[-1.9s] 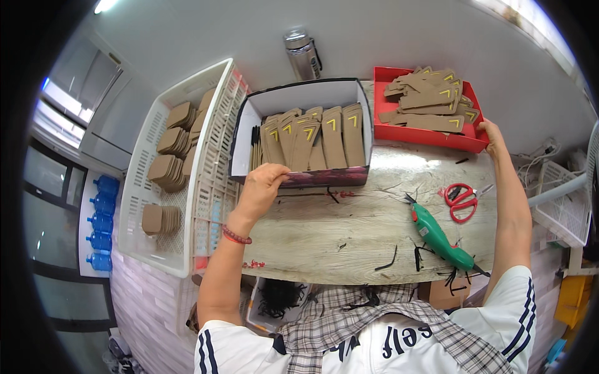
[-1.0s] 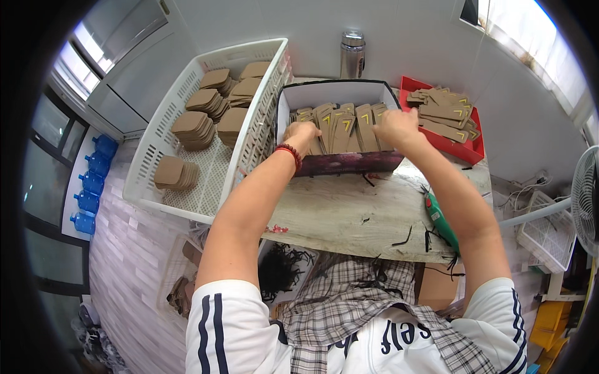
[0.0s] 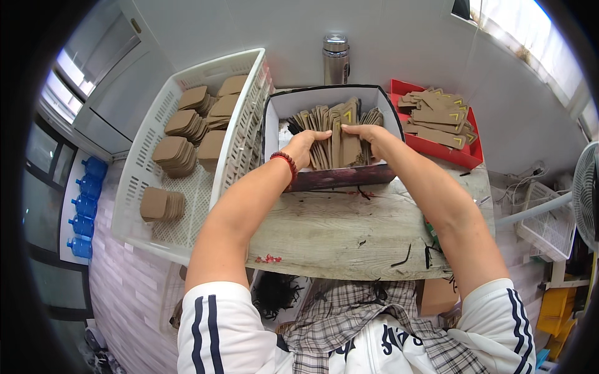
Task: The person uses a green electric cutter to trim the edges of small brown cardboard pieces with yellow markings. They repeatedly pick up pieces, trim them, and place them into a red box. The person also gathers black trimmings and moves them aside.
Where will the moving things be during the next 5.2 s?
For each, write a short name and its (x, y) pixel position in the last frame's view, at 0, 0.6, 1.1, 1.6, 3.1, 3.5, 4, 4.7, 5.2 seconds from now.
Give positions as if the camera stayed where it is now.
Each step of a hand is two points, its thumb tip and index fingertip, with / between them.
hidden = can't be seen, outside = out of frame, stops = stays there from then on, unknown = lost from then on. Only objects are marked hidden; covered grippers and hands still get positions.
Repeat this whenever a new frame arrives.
bundle of brown strips with yellow chevrons: (335, 135) (336, 127) (348, 106) (420, 213) (396, 221) stops
green electric cutter: (431, 234) (431, 234) (431, 234) (431, 234) (450, 247) (462, 255) (467, 256) (461, 288) (439, 302)
brown strip with yellow chevron: hidden hidden hidden (341, 145) (337, 121) (336, 112) (425, 200) (391, 211) (417, 283)
brown strip with yellow chevron: hidden hidden hidden (312, 129) (312, 129) (304, 122) (438, 206) (410, 249) (410, 249)
left hand: (330, 131)/(331, 135) (331, 120)/(334, 124) (336, 92)/(343, 98) (408, 223)/(398, 197) (329, 131)/(320, 119) (325, 116)/(321, 116) (397, 193)/(407, 174) (376, 191)/(360, 186) (393, 248)/(393, 243)
right hand: (342, 128)/(344, 136) (336, 116)/(332, 131) (350, 92)/(346, 104) (427, 224)/(422, 213) (434, 247)/(452, 226) (451, 252)/(468, 233) (459, 254)/(473, 251) (456, 293)/(462, 285) (439, 315)/(439, 306)

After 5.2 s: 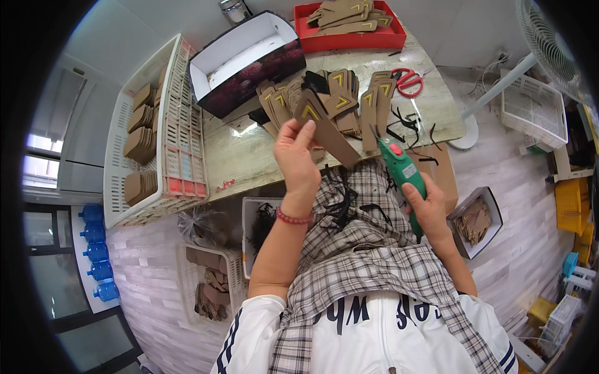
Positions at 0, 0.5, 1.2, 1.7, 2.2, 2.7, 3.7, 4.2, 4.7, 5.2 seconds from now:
green electric cutter: (404, 175) (400, 189) (401, 183) (402, 178) (402, 177) (402, 178) (385, 179) (394, 181) (395, 163) (393, 157)
brown strip with yellow chevron: (327, 132) (357, 153) (365, 156) (373, 166) (353, 168) (337, 162) (320, 171) (237, 164) stops
brown strip with yellow chevron: (335, 107) (335, 107) (335, 107) (335, 107) (335, 107) (335, 107) (335, 107) (335, 107) (321, 111) (352, 126)
left hand: (308, 120)/(306, 117) (344, 140)/(344, 138) (354, 145)/(355, 145) (363, 157)/(364, 156) (347, 154)/(350, 148) (334, 147)/(338, 146) (329, 165)/(327, 166) (298, 119)/(293, 108) (322, 96)/(319, 95) (343, 111)/(341, 110)
right hand: (405, 185)/(407, 180) (397, 197)/(400, 189) (397, 192)/(401, 185) (398, 187)/(402, 182) (398, 188)/(402, 180) (400, 190)/(403, 180) (386, 196)/(391, 185) (391, 191)/(397, 184) (392, 174)/(397, 167) (390, 169)/(395, 164)

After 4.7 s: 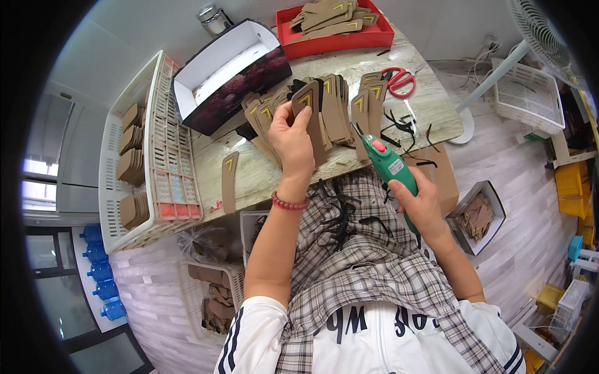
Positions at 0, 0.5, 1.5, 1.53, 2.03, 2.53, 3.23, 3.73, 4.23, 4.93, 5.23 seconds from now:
green electric cutter: (393, 171) (389, 166) (398, 165) (398, 165) (398, 168) (388, 179) (344, 184) (381, 180) (387, 178) (390, 171) (380, 168)
brown strip with yellow chevron: (311, 122) (344, 136) (345, 164) (343, 164) (331, 160) (314, 166) (295, 189) (226, 184) stops
brown strip with yellow chevron: hidden hidden hidden hidden hidden hidden (312, 120) (312, 120) (307, 120) (310, 116) (296, 126)
left hand: (310, 106)/(307, 105) (333, 121)/(331, 120) (340, 142)/(343, 140) (338, 142)/(342, 138) (332, 142)/(335, 138) (320, 153)/(322, 153) (299, 178)/(302, 179) (301, 115)/(288, 110) (305, 99)/(290, 93) (314, 106)/(299, 92) (289, 109)/(287, 100)
right hand: (390, 184)/(395, 175) (388, 180)/(393, 172) (396, 179)/(400, 170) (397, 179)/(400, 170) (397, 184)/(401, 172) (392, 196)/(396, 182) (352, 202)/(358, 187) (380, 194)/(385, 185) (387, 191)/(391, 183) (389, 185)/(392, 179) (381, 181)/(386, 174)

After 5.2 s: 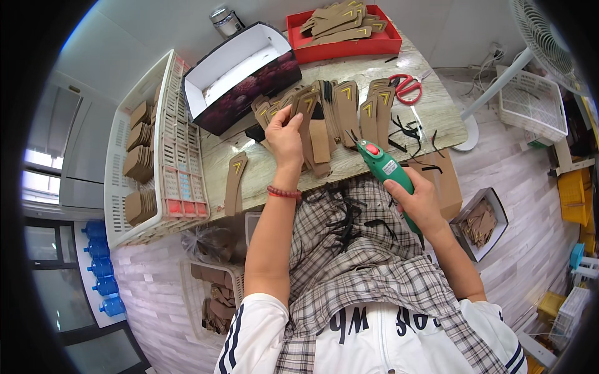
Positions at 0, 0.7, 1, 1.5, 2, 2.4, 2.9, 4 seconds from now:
green electric cutter: (387, 171) (382, 168) (383, 168) (392, 162) (395, 159) (391, 178) (401, 184) (390, 164)
brown strip with yellow chevron: (306, 128) (312, 135) (334, 136) (356, 142) (367, 162) (305, 175) (242, 180) (242, 180)
brown strip with yellow chevron: (319, 134) (319, 134) (319, 134) (319, 134) (319, 134) (319, 134) (319, 134) (352, 139)
left hand: (299, 112)/(297, 103) (303, 123)/(299, 116) (321, 123)/(316, 123) (348, 132)/(345, 131) (357, 149)/(357, 147) (307, 162)/(309, 157) (303, 150)/(288, 140) (338, 126)/(337, 127)
right hand: (387, 184)/(392, 178) (381, 182)/(387, 176) (382, 181)/(386, 178) (392, 174)/(394, 174) (394, 170)/(396, 167) (392, 192)/(395, 185) (400, 197)/(403, 191) (390, 178)/(394, 173)

